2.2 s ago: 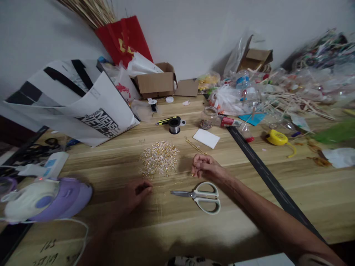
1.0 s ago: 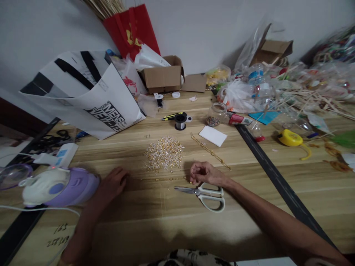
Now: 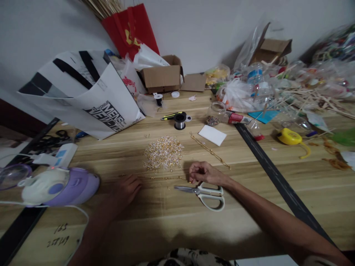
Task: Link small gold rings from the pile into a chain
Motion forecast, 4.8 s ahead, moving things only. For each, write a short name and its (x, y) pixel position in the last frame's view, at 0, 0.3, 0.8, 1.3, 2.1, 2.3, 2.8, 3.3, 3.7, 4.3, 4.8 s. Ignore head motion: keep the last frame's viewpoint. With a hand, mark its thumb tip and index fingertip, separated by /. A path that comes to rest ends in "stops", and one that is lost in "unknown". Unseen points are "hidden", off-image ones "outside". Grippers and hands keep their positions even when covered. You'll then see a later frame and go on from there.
left hand: (138, 185)/(141, 189) (137, 176)/(138, 178) (129, 150)/(128, 150) (118, 170)/(123, 169) (119, 176)/(119, 178) (118, 174)/(118, 176) (116, 171)/(118, 170) (111, 173)/(114, 175) (110, 172)/(114, 173) (122, 170)/(126, 166) (157, 178)/(159, 180)
right hand: (190, 177)/(192, 177) (190, 176)/(192, 177) (189, 176)/(192, 177) (190, 172)/(192, 173) (191, 172)/(194, 172) (191, 173)/(193, 173) (191, 173)/(193, 173) (198, 173)/(198, 173) (202, 174)/(200, 176) (202, 175)/(203, 177) (204, 174)/(204, 176)

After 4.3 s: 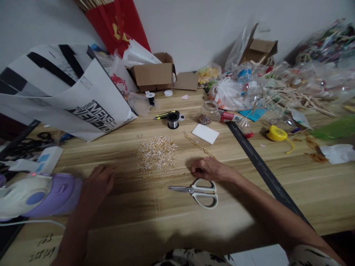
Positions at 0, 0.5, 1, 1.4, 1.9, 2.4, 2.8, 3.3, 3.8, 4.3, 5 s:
thin unfinished gold chain: (155, 177) (159, 177) (159, 178) (158, 178) (159, 177) (158, 177) (158, 177) (159, 177) (159, 176) (167, 176) (162, 178)
left hand: (113, 173)/(117, 169) (151, 179)/(153, 182) (149, 179)/(153, 180) (148, 178)/(152, 179) (146, 178)/(151, 178) (141, 177)/(149, 171) (137, 174)/(143, 172) (147, 185)/(152, 181) (152, 185)/(158, 178) (162, 185)/(168, 182) (151, 194)/(164, 183)

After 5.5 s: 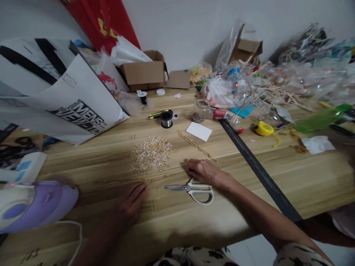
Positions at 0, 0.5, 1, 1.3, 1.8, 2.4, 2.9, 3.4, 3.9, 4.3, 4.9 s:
thin unfinished gold chain: (156, 179) (159, 177) (171, 170) (172, 170) (171, 173) stops
left hand: (138, 198)/(151, 190) (155, 185)/(159, 183) (172, 176)/(170, 179) (173, 175)/(172, 179) (171, 173)/(172, 176) (170, 172)/(171, 176) (168, 175)/(171, 177) (170, 175)/(175, 175) (170, 175)/(173, 178) (170, 173)/(173, 175) (170, 174)/(172, 174)
right hand: (189, 171)/(189, 173) (188, 173)/(189, 175) (188, 173)/(189, 174) (187, 172)/(187, 174) (177, 177)/(175, 176) (173, 174)/(175, 176) (174, 175)/(177, 177) (176, 176)/(176, 176) (176, 174)/(176, 175) (175, 176)/(174, 174) (171, 174)/(174, 176)

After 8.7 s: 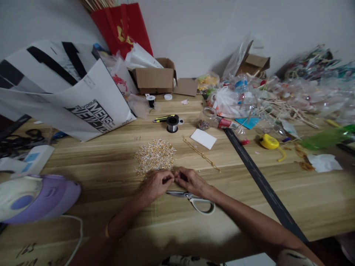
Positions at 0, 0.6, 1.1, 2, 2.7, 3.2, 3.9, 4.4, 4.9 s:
white-handled scissors: (194, 197) (194, 197) (191, 200) (194, 206) stops
thin unfinished gold chain: (173, 178) (173, 179) (165, 182) (157, 181) (153, 184) (155, 192) (158, 185) (158, 181) (166, 177)
left hand: (172, 180)/(173, 183) (172, 179)/(174, 182) (173, 174)/(171, 176) (168, 171)/(165, 174) (164, 174)/(161, 176) (169, 197)/(167, 199) (174, 183)/(171, 187) (173, 174)/(171, 178) (174, 171)/(173, 174)
right hand: (177, 180)/(176, 180) (178, 178)/(177, 181) (186, 200)/(183, 199) (204, 170)/(205, 171) (179, 171)/(179, 173) (182, 162)/(182, 164) (179, 162)/(179, 163) (179, 161)/(179, 165) (177, 158)/(178, 167)

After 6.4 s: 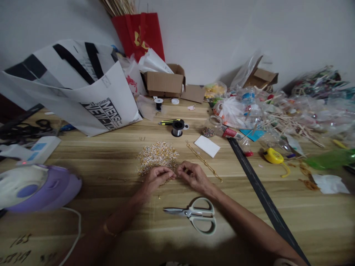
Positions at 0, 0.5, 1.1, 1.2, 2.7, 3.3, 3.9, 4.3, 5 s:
thin unfinished gold chain: (164, 184) (164, 183) (164, 183) (164, 184) (166, 182) (169, 182) stops

